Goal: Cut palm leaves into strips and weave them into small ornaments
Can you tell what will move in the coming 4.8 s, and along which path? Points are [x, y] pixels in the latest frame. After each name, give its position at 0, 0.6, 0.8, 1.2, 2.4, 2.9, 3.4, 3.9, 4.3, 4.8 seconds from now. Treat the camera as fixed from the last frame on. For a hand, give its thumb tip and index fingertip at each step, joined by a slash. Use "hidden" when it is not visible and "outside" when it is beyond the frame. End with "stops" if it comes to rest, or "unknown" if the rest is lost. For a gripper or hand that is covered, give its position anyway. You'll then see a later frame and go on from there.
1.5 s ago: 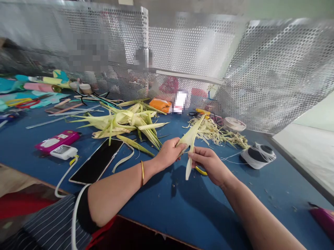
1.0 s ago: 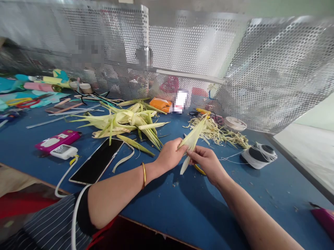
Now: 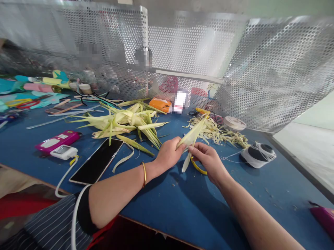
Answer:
pale green husk leaf: [192, 135] [189, 135] [189, 134] [188, 137] [169, 147] [169, 157] [171, 162] stops
narrow green leaf strip: hidden [205, 171] [215, 168] [225, 168] [201, 179] [209, 152] [204, 156] [228, 155] [212, 157] [191, 185]
left hand: [185, 144]/[179, 149] [180, 139]/[176, 145] [179, 140]/[176, 145] [181, 142]/[178, 147] [178, 127]/[179, 132] [177, 138]/[175, 138] [189, 146]/[188, 152] [162, 123]/[162, 126] [175, 135]/[173, 138] [186, 143]/[184, 147]
right hand: [188, 146]/[189, 151] [196, 149]/[198, 157] [208, 145]/[211, 152] [216, 142]/[219, 150] [196, 177]/[199, 183] [206, 145]/[206, 150] [195, 143]/[195, 149] [216, 136]/[215, 141] [205, 142]/[208, 143] [183, 153]/[189, 163]

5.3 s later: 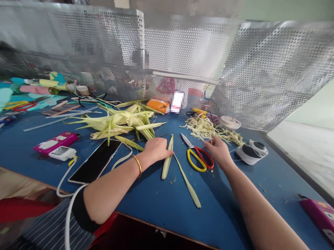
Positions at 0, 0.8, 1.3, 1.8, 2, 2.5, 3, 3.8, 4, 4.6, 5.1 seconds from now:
pale green husk leaf: [168, 159] [170, 134] [179, 138] [183, 132] [183, 132] [184, 130] [184, 130] [184, 125] [186, 129] [183, 135] [190, 136]
left hand: [174, 153]/[165, 152] [169, 132]/[168, 134] [179, 136]/[177, 139] [189, 147]/[186, 146] [186, 145]/[186, 144] [186, 147]/[187, 145] [190, 147]/[189, 146] [189, 146]/[186, 145] [188, 148]/[186, 147] [188, 143]/[185, 147] [189, 145]/[183, 152]
right hand: [202, 141]/[205, 137] [185, 164]/[182, 165] [177, 156]/[180, 160] [186, 147]/[188, 151] [186, 146]/[187, 150] [183, 148]/[184, 152] [184, 150]/[182, 151] [189, 148]/[192, 153] [188, 148]/[187, 151] [181, 152]/[183, 157] [187, 143]/[188, 150]

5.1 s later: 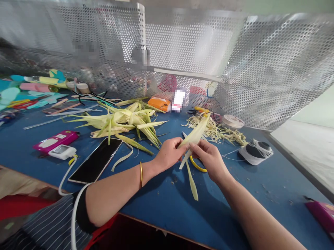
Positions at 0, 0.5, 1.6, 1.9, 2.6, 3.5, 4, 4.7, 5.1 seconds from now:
pale green husk leaf: [194, 135] [188, 141] [186, 139] [181, 139] [172, 146] [180, 152] [207, 145] [182, 156] [194, 145]
narrow pale leaf strip: hidden hidden [185, 170] [191, 181] [204, 189] [194, 185] stops
tapered leaf strip: hidden hidden hidden hidden hidden hidden [170, 150] [189, 184] [189, 184]
left hand: [191, 145]/[184, 152] [188, 142]/[185, 148] [186, 140]/[183, 145] [184, 138]/[181, 144] [179, 136]/[176, 138] [186, 141]/[182, 145] [169, 136]/[170, 138] [188, 144]/[187, 148] [196, 146]/[189, 158]
right hand: [189, 143]/[190, 149] [184, 150]/[186, 159] [188, 147]/[190, 159] [191, 156]/[194, 169] [191, 152]/[198, 162] [193, 145]/[193, 150] [216, 136]/[215, 142] [188, 145]/[188, 149] [194, 142]/[193, 146]

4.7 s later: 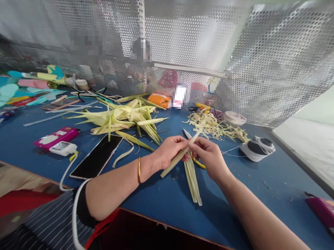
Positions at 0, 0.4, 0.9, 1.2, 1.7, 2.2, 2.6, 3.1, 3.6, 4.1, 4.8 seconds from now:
pale green husk leaf: [183, 152] [195, 141] [202, 139] [209, 135] [208, 135] [202, 135] [195, 136] [193, 130] [187, 130] [188, 130] [190, 130]
left hand: [189, 141]/[188, 144] [198, 143]/[191, 155] [197, 144]/[193, 156] [194, 148]/[190, 152] [193, 144]/[188, 150] [197, 142]/[191, 147] [195, 143]/[190, 150] [189, 146]/[187, 146] [188, 141]/[186, 142] [189, 143]/[189, 145] [198, 151]/[189, 146]
right hand: [190, 142]/[189, 145] [195, 138]/[195, 143] [194, 139]/[193, 141] [202, 135]/[201, 136] [191, 141]/[194, 142] [195, 141]/[195, 144] [195, 141]/[196, 143] [186, 144]/[189, 149] [186, 146]/[189, 151] [189, 144]/[189, 148] [187, 146]/[190, 149]

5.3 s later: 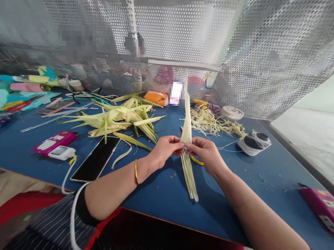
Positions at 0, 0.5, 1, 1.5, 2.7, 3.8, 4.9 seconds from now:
pale green husk leaf: [187, 125] [192, 123] [200, 124] [195, 124] [189, 130] [197, 132] [187, 140]
right hand: [184, 143]/[187, 147] [186, 146]/[186, 149] [185, 147]/[183, 147] [186, 141]/[188, 146] [186, 146]/[184, 149] [192, 137]/[193, 144] [187, 139]/[190, 145]

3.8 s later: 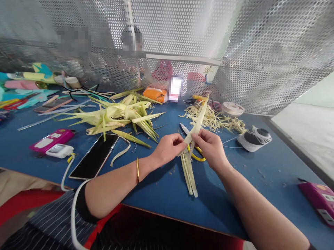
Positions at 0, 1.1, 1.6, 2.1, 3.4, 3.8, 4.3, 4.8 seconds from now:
pale green husk leaf: [196, 128] [186, 136] [190, 134] [185, 133] [188, 134] [187, 144] [170, 130] [170, 130]
narrow pale leaf strip: [192, 175] [192, 175] [192, 175] [192, 175] [192, 175] [192, 175] [192, 175] [187, 160]
left hand: [189, 144]/[183, 147] [184, 139]/[182, 143] [183, 140]/[182, 144] [178, 134]/[177, 138] [185, 138]/[182, 142] [192, 140]/[188, 149] [176, 129]/[175, 137] [180, 132]/[177, 138]
right hand: [191, 134]/[192, 140] [187, 136]/[190, 141] [186, 138]/[190, 146] [198, 147]/[201, 157] [187, 136]/[186, 137] [196, 129]/[198, 135] [182, 161]/[187, 164] [186, 153]/[187, 156]

